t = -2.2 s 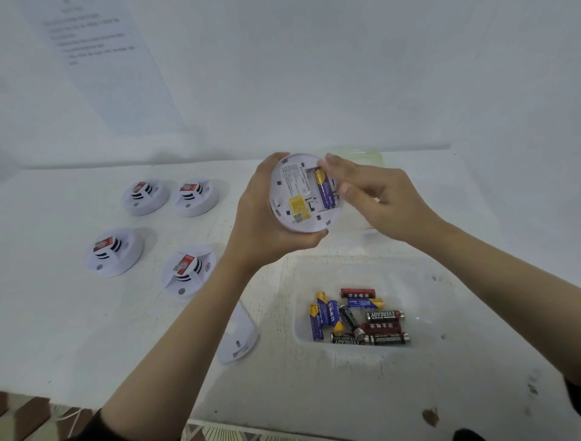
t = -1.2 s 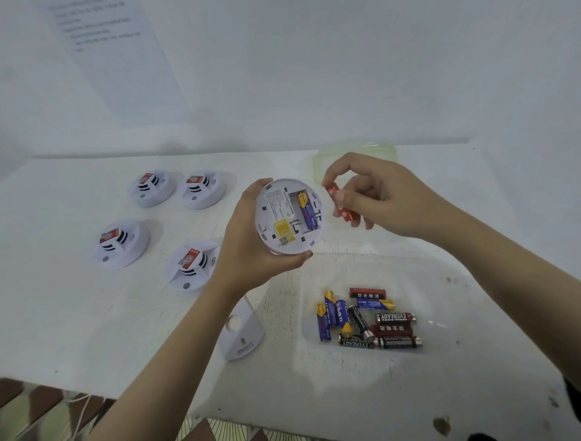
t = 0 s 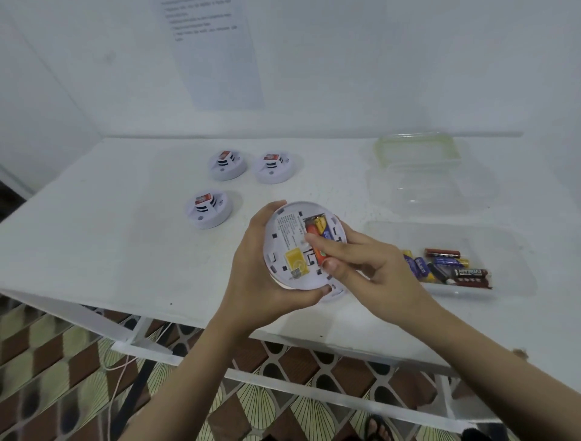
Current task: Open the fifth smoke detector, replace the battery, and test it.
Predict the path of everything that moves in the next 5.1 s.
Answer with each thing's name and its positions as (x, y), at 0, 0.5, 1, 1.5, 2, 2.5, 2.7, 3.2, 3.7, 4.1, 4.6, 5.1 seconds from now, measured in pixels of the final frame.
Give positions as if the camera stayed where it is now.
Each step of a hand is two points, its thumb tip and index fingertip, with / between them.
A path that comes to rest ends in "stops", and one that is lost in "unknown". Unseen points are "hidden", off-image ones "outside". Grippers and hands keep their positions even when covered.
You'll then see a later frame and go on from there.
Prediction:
white round smoke detector: (305, 246) (279, 278) (265, 289) (262, 288) (266, 287) (263, 286) (261, 287) (261, 287) (262, 286) (263, 286) (275, 279) (292, 274)
red battery: (317, 244) (287, 272) (272, 287) (270, 287) hidden hidden hidden hidden hidden hidden hidden hidden
white detector back plate: (334, 293) (330, 284) (326, 275) (320, 268) (273, 286) (275, 285) (273, 286) (274, 287) (274, 285) (273, 286) (292, 277) hidden
left hand: (330, 282)/(293, 202) (300, 316)/(268, 237) (283, 330)/(262, 255) (272, 328)/(251, 261) (270, 326)/(257, 258) (270, 325)/(259, 257) (268, 324)/(259, 257) (267, 321)/(257, 257) (269, 319)/(257, 258) (269, 319)/(258, 260) (291, 311)/(277, 242) (300, 310)/(282, 251)
right hand: (324, 257)/(309, 232) (291, 295)/(277, 276) (317, 274)/(309, 258) (304, 283)/(318, 242) (271, 306)/(267, 244) (275, 304)/(263, 248) (258, 305)/(253, 261) (256, 300)/(255, 267) (256, 296)/(259, 263) (255, 298)/(257, 263) (249, 289)/(275, 232) (309, 275)/(303, 242)

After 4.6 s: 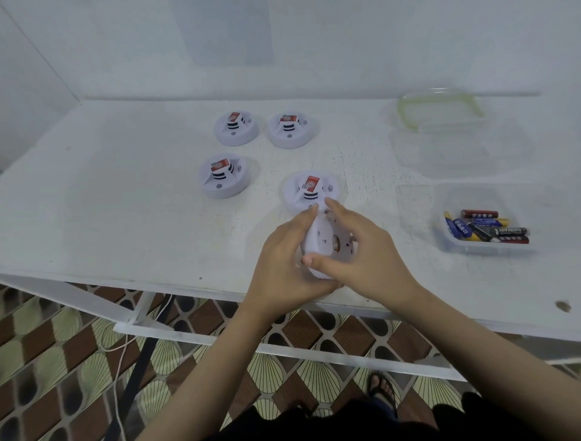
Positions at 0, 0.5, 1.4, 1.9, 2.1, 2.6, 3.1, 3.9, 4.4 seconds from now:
white round smoke detector: (325, 245) (340, 239) stops
left hand: (346, 276)/(322, 205) (354, 275)/(325, 215) (335, 283)/(318, 215) stops
right hand: (301, 256)/(320, 195) (366, 238)/(346, 205) (343, 270)/(345, 211) (343, 269)/(345, 211) (345, 269)/(345, 211) (344, 269)/(345, 210) (345, 269)/(345, 209) (362, 251)/(348, 210) (364, 252)/(348, 211)

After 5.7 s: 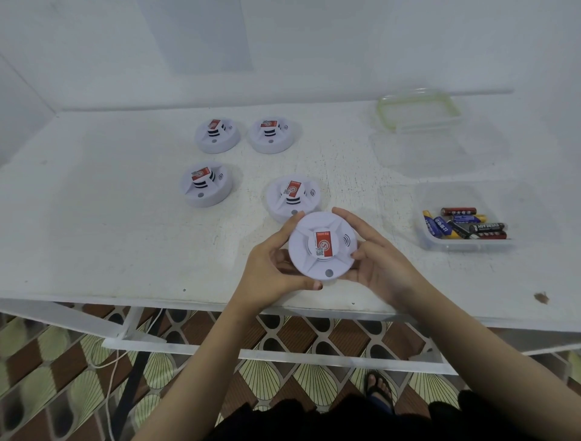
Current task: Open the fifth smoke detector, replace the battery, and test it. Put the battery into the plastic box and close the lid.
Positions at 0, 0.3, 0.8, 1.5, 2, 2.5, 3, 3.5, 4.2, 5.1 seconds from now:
white round smoke detector: (322, 246) (322, 246) (323, 225) (328, 129) stops
clear green-rimmed lid: (418, 109) (418, 109) (418, 109) (418, 109) (418, 109) (425, 106) (454, 54) (445, 138) (451, 134) (455, 134)
empty clear plastic box: (425, 149) (425, 149) (425, 149) (425, 149) (425, 149) (425, 149) (425, 149) (425, 149) (425, 149) (439, 153)
left hand: (318, 287)/(303, 217) (319, 287)/(307, 217) (325, 265)/(309, 196) (329, 145)/(314, 122) (359, 118)/(352, 87) (385, 129)/(390, 117) (403, 39)/(405, 34) (392, 119)/(395, 121) (401, 115)/(406, 117) (424, 114)/(420, 105)
right hand: (350, 256)/(329, 215) (350, 257)/(330, 215) (351, 235)/(342, 194) (347, 115)/(347, 112) (390, 85)/(379, 87) (471, 122)/(446, 112) (518, 28)/(508, 21) (489, 106)/(477, 107) (496, 101)/(481, 100) (490, 104)/(478, 93)

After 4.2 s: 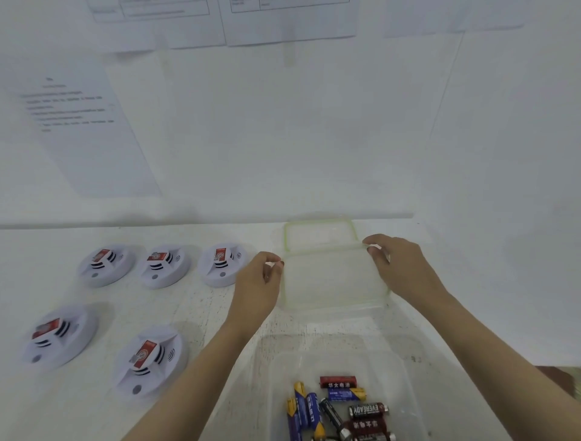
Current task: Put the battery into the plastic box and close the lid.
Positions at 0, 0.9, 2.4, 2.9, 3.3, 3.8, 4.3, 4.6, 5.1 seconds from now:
clear green-rimmed lid: (333, 277) (331, 282) (313, 288) (308, 286) (320, 283) (323, 281) (310, 287) (311, 282) (326, 283)
empty clear plastic box: (333, 288) (331, 292) (313, 294) (308, 293) (320, 290) (322, 289) (310, 294) (310, 289) (326, 290)
left hand: (276, 260)/(283, 262) (291, 265)/(293, 252) (325, 344)/(314, 274) (295, 332)/(310, 278) (316, 312)/(307, 268) (307, 313)/(308, 264) (313, 304)/(311, 271) (313, 325)/(310, 271) (281, 271)/(278, 249)
right hand: (373, 245)/(362, 241) (358, 254)/(352, 238) (335, 332)/(323, 284) (338, 312)/(327, 283) (341, 311)/(332, 272) (341, 303)/(337, 282) (335, 326)/(325, 287) (328, 323)/(330, 295) (381, 284)/(356, 273)

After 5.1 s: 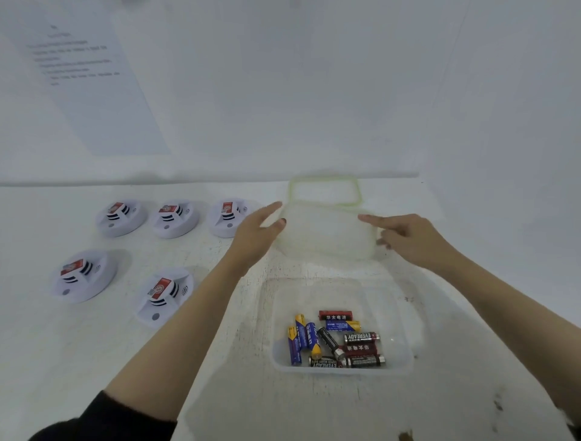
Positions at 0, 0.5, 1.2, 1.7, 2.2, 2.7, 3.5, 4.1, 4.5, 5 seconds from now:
clear green-rimmed lid: (325, 191) (325, 191) (324, 189) (326, 146) (328, 188) (340, 321) (337, 323) (337, 329) (338, 335) (339, 337)
left hand: (284, 218)/(282, 199) (286, 217)/(278, 203) (291, 210)/(295, 204) (284, 134)/(283, 126) (273, 159)/(264, 146) (290, 305)/(285, 271) (282, 311)/(282, 282) (287, 314)/(286, 281) (341, 382)/(337, 309) (324, 374)/(345, 310)
right hand: (379, 231)/(356, 219) (374, 205)/(362, 197) (359, 203)/(351, 199) (368, 146)/(370, 140) (399, 175)/(395, 154) (395, 306)/(398, 288) (391, 307)/(391, 287) (393, 312)/(388, 287) (345, 384)/(338, 310) (358, 370)/(341, 316)

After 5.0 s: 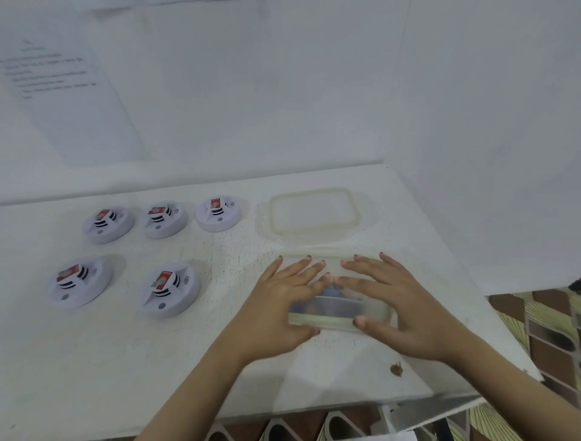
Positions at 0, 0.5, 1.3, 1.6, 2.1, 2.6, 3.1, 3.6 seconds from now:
clear green-rimmed lid: (333, 290) (310, 299) (311, 299) (310, 297) (314, 293) (298, 299) (300, 296) (314, 289)
clear plastic box of batteries: (333, 299) (311, 306) (315, 306) (314, 304) (317, 301) (301, 304) (303, 302) (317, 294)
left hand: (323, 326)/(335, 270) (332, 357)/(327, 293) (238, 305)/(295, 279) (312, 345)/(305, 287) (302, 328)/(303, 277) (290, 326)/(311, 287) (308, 346)/(304, 288) (265, 283)/(273, 259)
right hand: (351, 311)/(333, 273) (331, 349)/(325, 301) (346, 327)/(323, 286) (335, 322)/(325, 287) (337, 320)/(327, 288) (318, 345)/(311, 307) (328, 339)/(312, 313) (371, 312)/(332, 299)

